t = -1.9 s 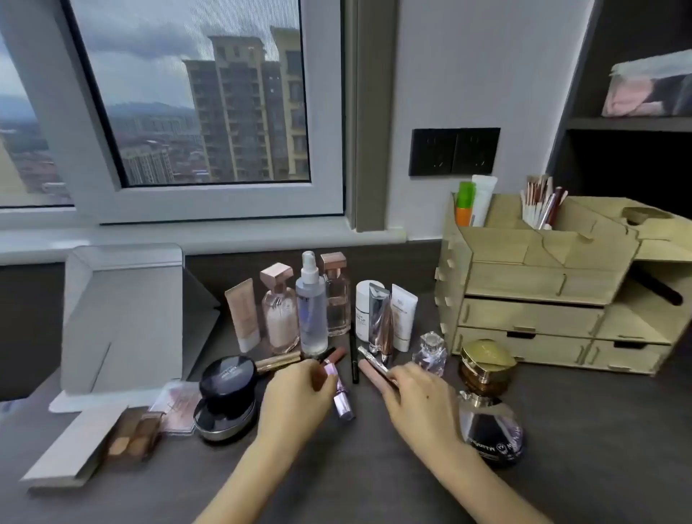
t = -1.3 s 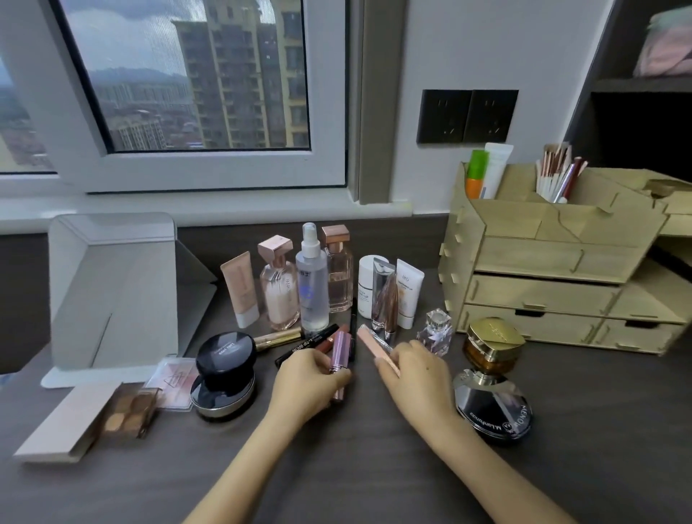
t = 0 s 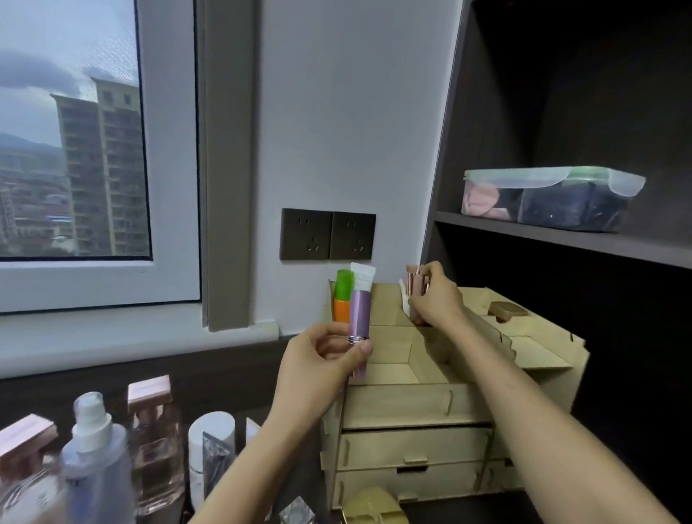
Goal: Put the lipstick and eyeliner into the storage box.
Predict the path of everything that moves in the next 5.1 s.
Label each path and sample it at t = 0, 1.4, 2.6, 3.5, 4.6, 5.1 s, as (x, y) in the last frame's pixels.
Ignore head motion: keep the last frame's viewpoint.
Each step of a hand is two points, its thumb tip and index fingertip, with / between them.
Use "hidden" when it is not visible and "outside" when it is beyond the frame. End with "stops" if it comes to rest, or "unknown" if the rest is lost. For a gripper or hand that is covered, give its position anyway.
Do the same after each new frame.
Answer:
purple lip gloss tube: (359, 330) (435, 303) (444, 322) stops
pale pink lipstick tube: (417, 294) (417, 309) stops
coral red lipstick tube: hidden hidden outside (299, 394) (422, 286) (438, 293)
slim silver makeup pen: hidden hidden outside (469, 308) hidden hidden
left hand: (369, 343)/(358, 326) (336, 333)/(338, 318) outside (294, 420)/(300, 418) (412, 312)/(412, 301) (359, 319)/(360, 296)
right hand: (410, 294)/(420, 277) (435, 291)/(437, 281) outside (481, 297)/(475, 291) (414, 264)/(414, 239) (428, 271)/(436, 260)

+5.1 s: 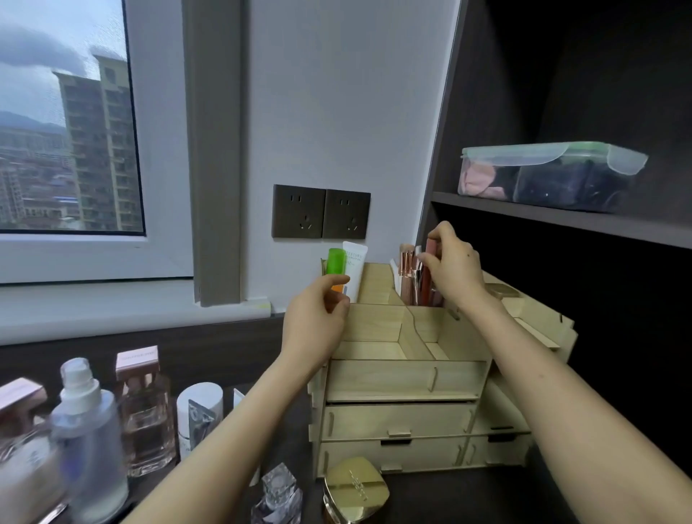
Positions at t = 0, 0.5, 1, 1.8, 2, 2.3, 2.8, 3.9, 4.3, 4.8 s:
coral red lipstick tube: (428, 272) (434, 278) (431, 281) (426, 288) stops
thin black eyeliner pencil: outside outside outside (168, 481) outside outside (462, 256) hidden hidden hidden
thick black eyeliner pen: hidden hidden hidden outside outside (104, 513) (295, 313) (378, 273) (423, 258) (416, 276)
left hand: (346, 295)/(349, 273) (307, 311)/(339, 286) (264, 323)/(294, 303) outside outside outside/(99, 521) (304, 333)/(301, 319) (373, 295)/(374, 277) (331, 311)/(341, 297) (306, 319)/(318, 307)
right hand: (420, 251)/(428, 240) (432, 265)/(439, 257) (428, 280)/(431, 254) outside/(166, 502) outside outside (439, 273)/(444, 270) (370, 269)/(390, 224) (417, 243)/(428, 210) (415, 269)/(418, 249)

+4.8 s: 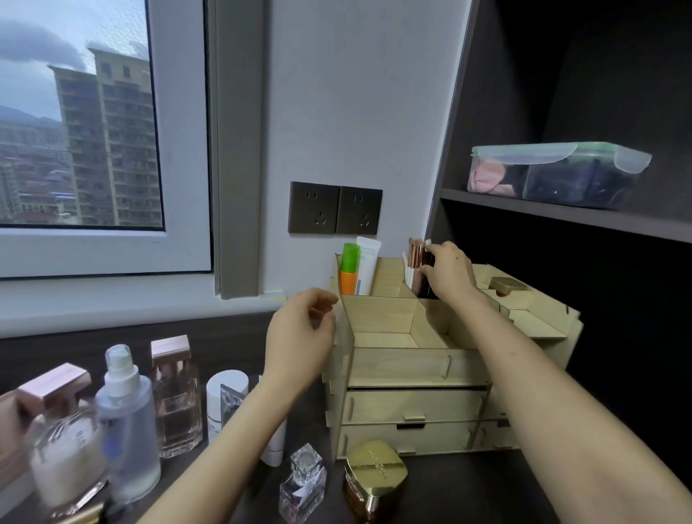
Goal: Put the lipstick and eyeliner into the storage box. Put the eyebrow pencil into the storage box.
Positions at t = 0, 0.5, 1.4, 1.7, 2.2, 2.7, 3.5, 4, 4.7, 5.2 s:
gold eyebrow pencil: (84, 515) (84, 515) outside outside outside outside (463, 255) (433, 267) hidden hidden
pale pink eyebrow pencil: outside outside outside outside outside outside (306, 314) (340, 268) (415, 242) (439, 269)
left hand: (329, 309)/(340, 298) (278, 312)/(292, 300) outside (25, 516)/(77, 483) outside outside (305, 346)/(305, 348) (344, 292)/(340, 293) (406, 279)/(401, 271) (370, 298)/(374, 282)
right hand: (426, 263)/(429, 244) (397, 260)/(387, 256) outside/(106, 508) outside outside outside (441, 271)/(449, 262) (430, 282)/(433, 280) (413, 227)/(418, 194) (437, 254)/(445, 233)

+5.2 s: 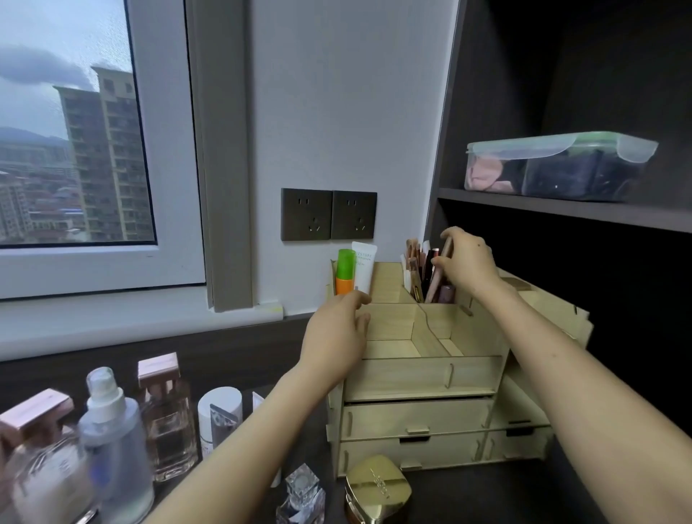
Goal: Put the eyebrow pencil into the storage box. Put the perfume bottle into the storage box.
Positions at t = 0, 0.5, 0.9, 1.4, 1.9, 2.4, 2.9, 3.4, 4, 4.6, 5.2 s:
small clear glass perfume bottle: (302, 497) (302, 497) (302, 497) (302, 497) (302, 497) (302, 497) (302, 502) (303, 507) (316, 498) (501, 250) (482, 269)
left hand: (366, 306)/(369, 288) (360, 312)/(368, 297) (359, 313)/(368, 299) (356, 314)/(372, 306) (301, 322)/(324, 316) outside outside outside outside/(138, 475) (395, 349)/(394, 330) (393, 340)/(397, 336)
right hand: (435, 256)/(442, 234) (424, 253)/(420, 241) (427, 256)/(434, 251) (419, 269)/(428, 257) (432, 292)/(422, 292) outside/(296, 459) (253, 468)/(265, 448) (298, 487)/(303, 442) (302, 500)/(317, 435) (492, 247)/(508, 219) (470, 266)/(483, 242)

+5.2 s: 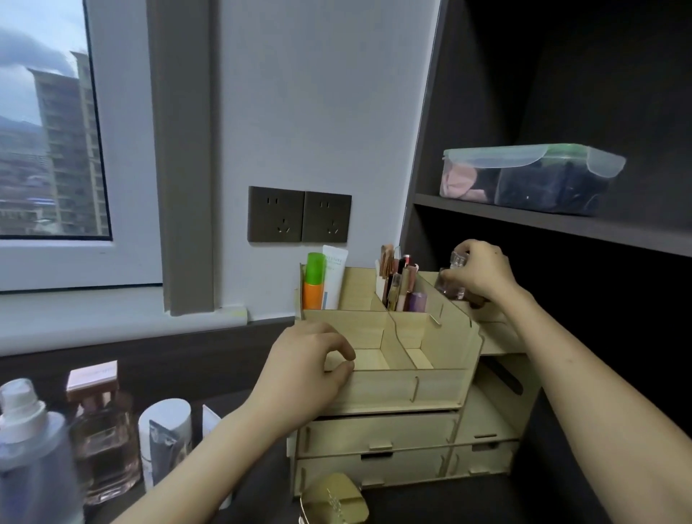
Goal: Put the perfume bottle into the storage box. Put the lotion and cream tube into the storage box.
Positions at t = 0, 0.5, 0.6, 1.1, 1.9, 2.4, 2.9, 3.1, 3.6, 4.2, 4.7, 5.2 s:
amber jar with gold lid: (334, 502) (334, 502) (334, 502) (320, 523) (336, 506) (382, 338) (430, 229) (432, 242) (432, 274) stops
left hand: (356, 351)/(360, 346) (358, 353)/(361, 346) (350, 346)/(354, 329) (220, 414)/(238, 410) (277, 444)/(287, 422) (407, 382)/(381, 313) (362, 326)/(358, 296) (349, 329)/(360, 299) (336, 334)/(357, 300) (325, 340)/(358, 304) (149, 417)/(203, 390) outside
right hand: (442, 274)/(456, 251) (441, 279)/(455, 261) (448, 266)/(462, 247) outside/(326, 485) (309, 513)/(341, 435) (393, 337)/(383, 278) (416, 232)/(425, 198) (421, 247)/(427, 215) (418, 271)/(435, 266) (425, 252)/(441, 250) (239, 463)/(235, 454) (155, 473)/(198, 428)

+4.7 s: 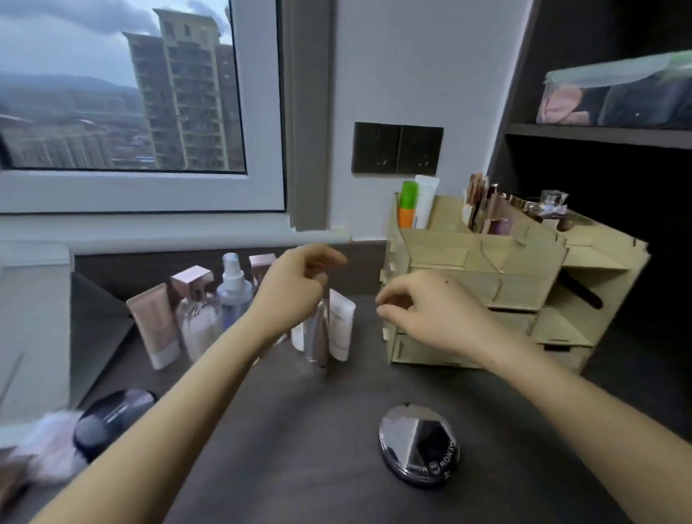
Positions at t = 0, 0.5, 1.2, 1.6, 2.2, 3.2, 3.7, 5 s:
slim rose-gold cream tube: hidden (323, 340) (415, 258) (465, 194) (415, 208) (409, 210) stops
shiny silver cream tube: (315, 332) (315, 332) (313, 329) (336, 265) (375, 184) (454, 184) (443, 209) (437, 207)
left hand: (316, 276)/(348, 262) (141, 406)/(158, 396) (316, 300)/(319, 305) (330, 221)/(324, 226) (368, 133)/(365, 139) (404, 166)/(399, 167) (421, 181)/(413, 181) (410, 173)/(412, 173)
right hand: (376, 304)/(370, 303) (314, 316)/(334, 297) (442, 211)/(432, 222) (498, 144)/(486, 167) (422, 176)/(420, 190) (463, 158)/(462, 160) (441, 196)/(437, 185) (445, 160)/(454, 169)

